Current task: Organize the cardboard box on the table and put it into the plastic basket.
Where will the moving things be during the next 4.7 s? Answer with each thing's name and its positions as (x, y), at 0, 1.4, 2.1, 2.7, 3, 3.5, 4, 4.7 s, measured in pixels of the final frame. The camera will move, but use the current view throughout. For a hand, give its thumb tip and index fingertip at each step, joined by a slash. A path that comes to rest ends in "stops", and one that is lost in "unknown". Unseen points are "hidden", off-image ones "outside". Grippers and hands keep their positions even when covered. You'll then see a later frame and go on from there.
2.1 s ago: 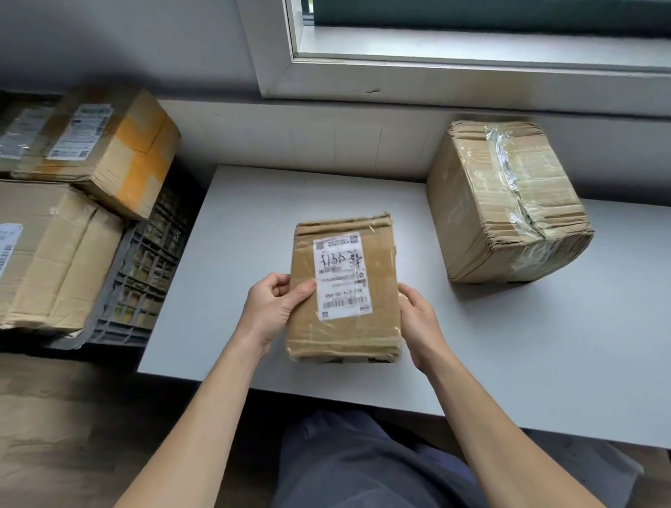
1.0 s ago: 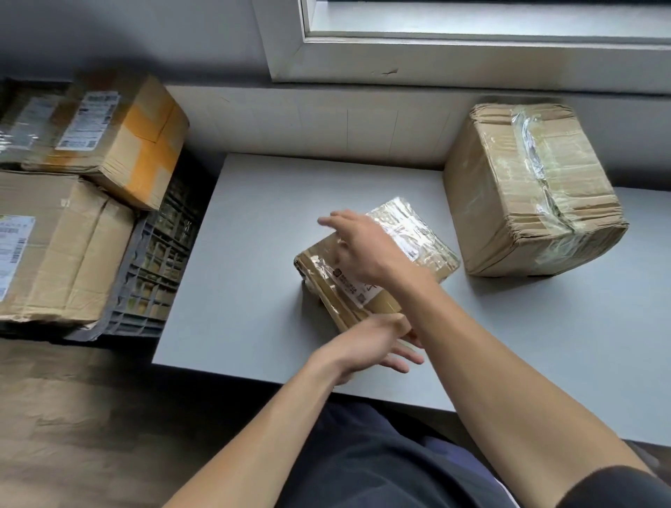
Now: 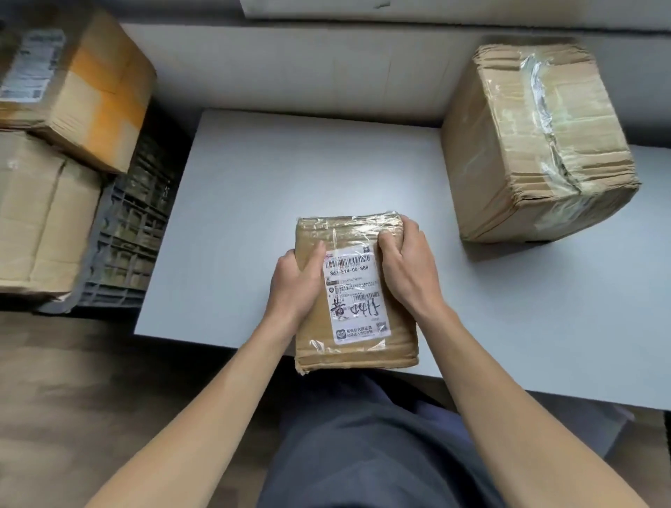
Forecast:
small cardboard box with handwritten label: (354, 293) (353, 289) (354, 289) (351, 164) hidden hidden hidden outside
left hand: (323, 236)/(323, 262) (307, 241)/(304, 268) (309, 240)/(309, 258) (243, 103)/(318, 112) unknown
right hand: (384, 231)/(393, 216) (388, 227)/(391, 216) (387, 227)/(392, 217) (416, 114)/(385, 120) unknown

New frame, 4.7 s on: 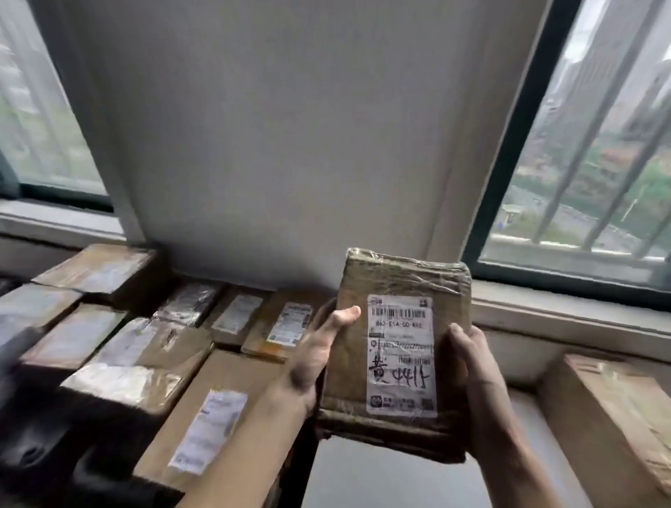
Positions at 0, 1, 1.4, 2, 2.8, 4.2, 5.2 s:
small cardboard box with handwritten label: (398, 354) (201, 321) (139, 260) (162, 270) (160, 273) hidden hidden
left hand: (368, 307)/(362, 309) (155, 343)/(163, 352) (110, 265)/(117, 274) (132, 266)/(140, 275) (126, 273)/(137, 276) outside (661, 470)/(625, 455)
right hand: (446, 327)/(435, 324) (215, 321)/(245, 326) (151, 267)/(161, 269) (182, 274)/(193, 281) (178, 273)/(190, 278) outside outside

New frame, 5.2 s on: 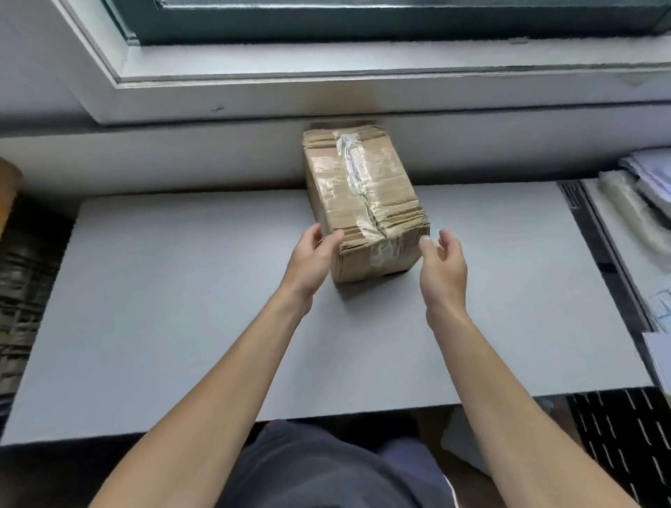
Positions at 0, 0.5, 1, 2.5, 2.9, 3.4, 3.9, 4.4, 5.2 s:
larger crumpled taped cardboard box: (363, 203) (333, 257) (320, 285) (290, 259) (290, 261) (306, 286) (281, 264) (310, 272) (304, 296)
left hand: (340, 232)/(329, 225) (320, 296)/(305, 286) (273, 276)/(302, 287) (235, 262)/(252, 271) (232, 241)/(204, 215) (195, 282)/(207, 285) (177, 240)/(197, 248) (241, 274)/(259, 283) (222, 271)/(210, 277)
right hand: (426, 238)/(441, 230) (402, 284)/(398, 272) (350, 268)/(344, 268) (328, 234)/(318, 231) (359, 242)/(329, 252) (371, 245)/(354, 258) (361, 265)/(350, 262) (343, 240)/(322, 250) (358, 288)/(350, 295)

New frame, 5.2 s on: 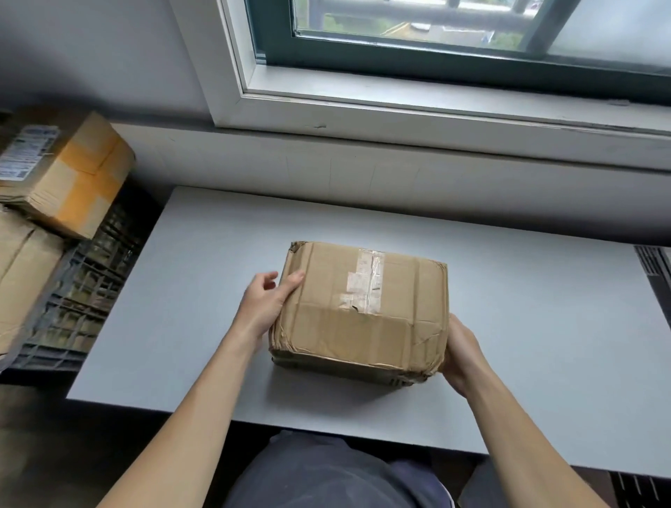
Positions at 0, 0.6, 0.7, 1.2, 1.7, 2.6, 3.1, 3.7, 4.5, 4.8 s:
larger crumpled taped cardboard box: (361, 312) (364, 288) (358, 297) (362, 302) (366, 268) (373, 242) (371, 267) (368, 264) (359, 334) (357, 340)
left hand: (305, 273)/(285, 277) (286, 231)/(286, 254) (288, 236)/(286, 258) (285, 247)/(288, 262) (270, 229)/(305, 253) (284, 233)/(288, 261) (280, 234)/(291, 254) (318, 297)/(349, 283) (353, 251)/(341, 234) (342, 257)/(334, 243)
right hand: (427, 315)/(417, 320) (452, 281)/(435, 304) (442, 287)/(435, 309) (441, 297)/(441, 316) (443, 295)/(463, 303) (461, 257)/(448, 262) (462, 253)/(441, 267) (423, 204)/(437, 206) (331, 309)/(362, 247) (352, 295)/(382, 240)

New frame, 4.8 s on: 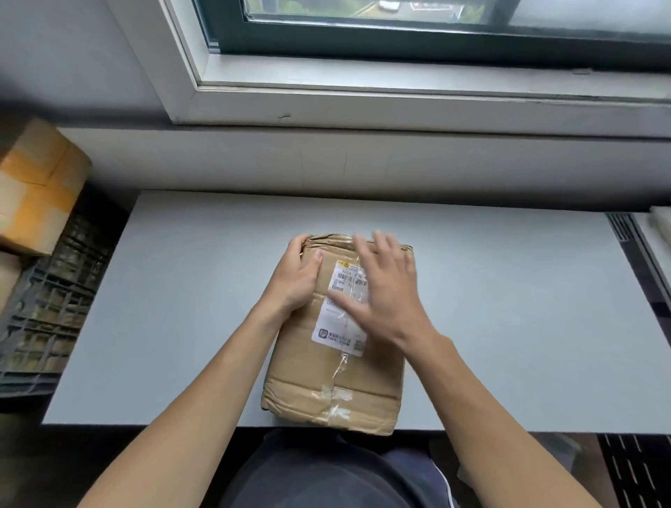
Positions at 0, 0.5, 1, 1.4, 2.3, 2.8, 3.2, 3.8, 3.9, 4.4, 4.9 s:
larger crumpled taped cardboard box: (340, 333) (333, 368) (340, 360) (341, 359) (339, 367) (342, 297) (359, 133) (364, 140) (362, 160) (266, 403) outside
left hand: (317, 251)/(309, 237) (324, 266)/(322, 257) (322, 263)/(323, 265) (322, 262)/(324, 266) (310, 273)/(296, 262) (292, 234)/(316, 243) (270, 6)/(315, 42) outside/(308, 27) outside/(311, 47) (76, 320)/(188, 313) outside
right hand: (328, 289)/(356, 230) (367, 261)/(362, 271) (366, 257)/(363, 269) (365, 257)/(364, 270) (371, 278)/(396, 255) (388, 232)/(380, 220) outside outside outside (376, 269)/(348, 252) outside

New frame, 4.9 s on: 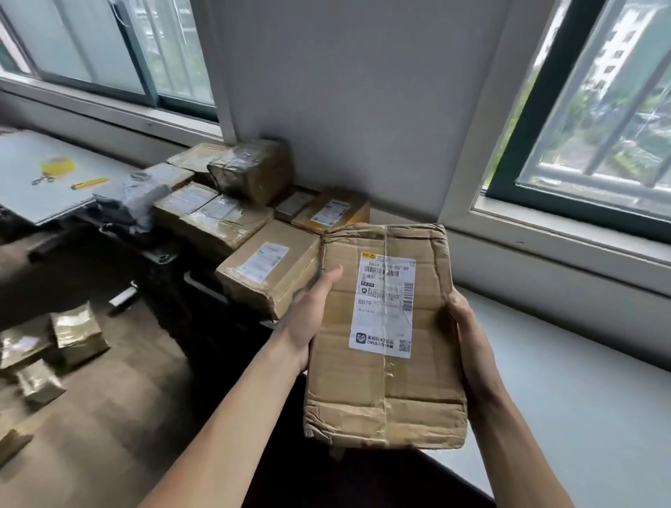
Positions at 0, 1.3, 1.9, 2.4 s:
larger crumpled taped cardboard box: (386, 335) (273, 150) (276, 159) (272, 157)
left hand: (345, 263)/(352, 267) (251, 143)/(260, 138) (255, 141)/(261, 139) (248, 137)/(255, 142)
right hand: (446, 292)/(424, 281) (296, 139)/(300, 134) (299, 148)/(306, 151) (297, 146)/(307, 156)

